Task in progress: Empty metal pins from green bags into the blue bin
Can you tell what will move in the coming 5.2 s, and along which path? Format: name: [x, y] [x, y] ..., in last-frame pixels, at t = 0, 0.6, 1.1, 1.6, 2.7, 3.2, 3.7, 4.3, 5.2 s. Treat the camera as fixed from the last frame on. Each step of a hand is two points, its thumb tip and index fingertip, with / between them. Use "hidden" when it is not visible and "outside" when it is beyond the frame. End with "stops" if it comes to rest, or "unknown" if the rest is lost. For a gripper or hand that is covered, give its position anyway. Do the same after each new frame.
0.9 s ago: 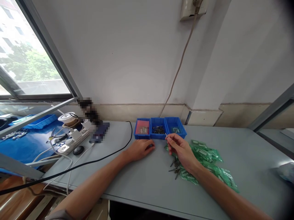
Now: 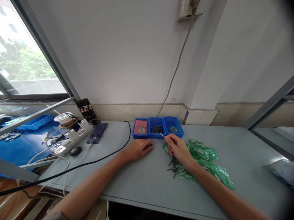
bunch of dark metal pins: [174, 167] [174, 167] [174, 167] [175, 166] [173, 162] [161, 156] [155, 149] [154, 150] [156, 152]
left hand: [152, 148]/[152, 146] [152, 148]/[152, 147] [152, 148]/[152, 147] [161, 162]/[159, 152] [161, 161]/[159, 151] [164, 170]/[161, 153] [157, 154]/[157, 149] [158, 152]/[157, 150] [161, 155]/[161, 152]
right hand: [165, 135]/[167, 143] [166, 133]/[165, 130] [178, 180]/[176, 161] [182, 174]/[181, 169] [176, 165]/[177, 162] [165, 158]/[167, 158] [161, 152]/[163, 154] [163, 148]/[162, 151] [166, 139]/[170, 143]

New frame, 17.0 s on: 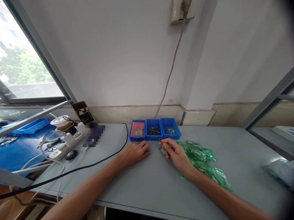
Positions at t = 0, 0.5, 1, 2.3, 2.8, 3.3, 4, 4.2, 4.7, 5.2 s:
metal pin: [161, 141] [160, 141] [161, 143] [162, 142] [170, 138] [165, 139] [160, 141] [161, 140] [158, 134] hidden
right hand: [163, 142]/[161, 145] [162, 143]/[160, 144] [161, 144]/[163, 145] [166, 143]/[165, 144] [171, 136]/[171, 143] [167, 138]/[167, 144] [161, 140]/[163, 146] [162, 137]/[166, 147] [158, 133]/[160, 140] [155, 152]/[155, 154]

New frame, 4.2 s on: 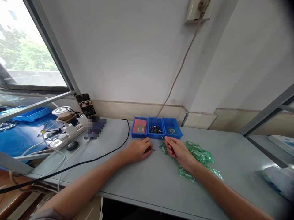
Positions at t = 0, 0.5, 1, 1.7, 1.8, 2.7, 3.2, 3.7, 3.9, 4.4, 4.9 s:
metal pin: [163, 138] [160, 132] hidden hidden hidden hidden hidden hidden hidden hidden hidden
right hand: [164, 136]/[168, 145] [162, 131]/[162, 138] [156, 150]/[156, 152] [158, 148]/[157, 151] [159, 147]/[157, 149] [156, 145]/[156, 149] [161, 141]/[160, 143] [161, 142]/[157, 138] [160, 143]/[159, 143] [164, 138]/[162, 139] [164, 138]/[161, 140]

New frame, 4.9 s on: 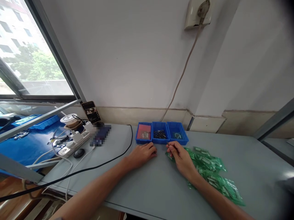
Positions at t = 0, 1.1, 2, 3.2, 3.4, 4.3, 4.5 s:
left hand: [156, 155]/[154, 153] [156, 155]/[153, 153] [156, 157]/[154, 153] [158, 159]/[157, 157] [159, 158]/[158, 158] [157, 155]/[157, 156] [157, 155]/[158, 155]
right hand: [170, 145]/[167, 147] [169, 147]/[170, 148] [168, 147]/[168, 148] [168, 143]/[172, 153] [167, 142]/[169, 150] [164, 154]/[161, 153] [165, 154]/[163, 155]

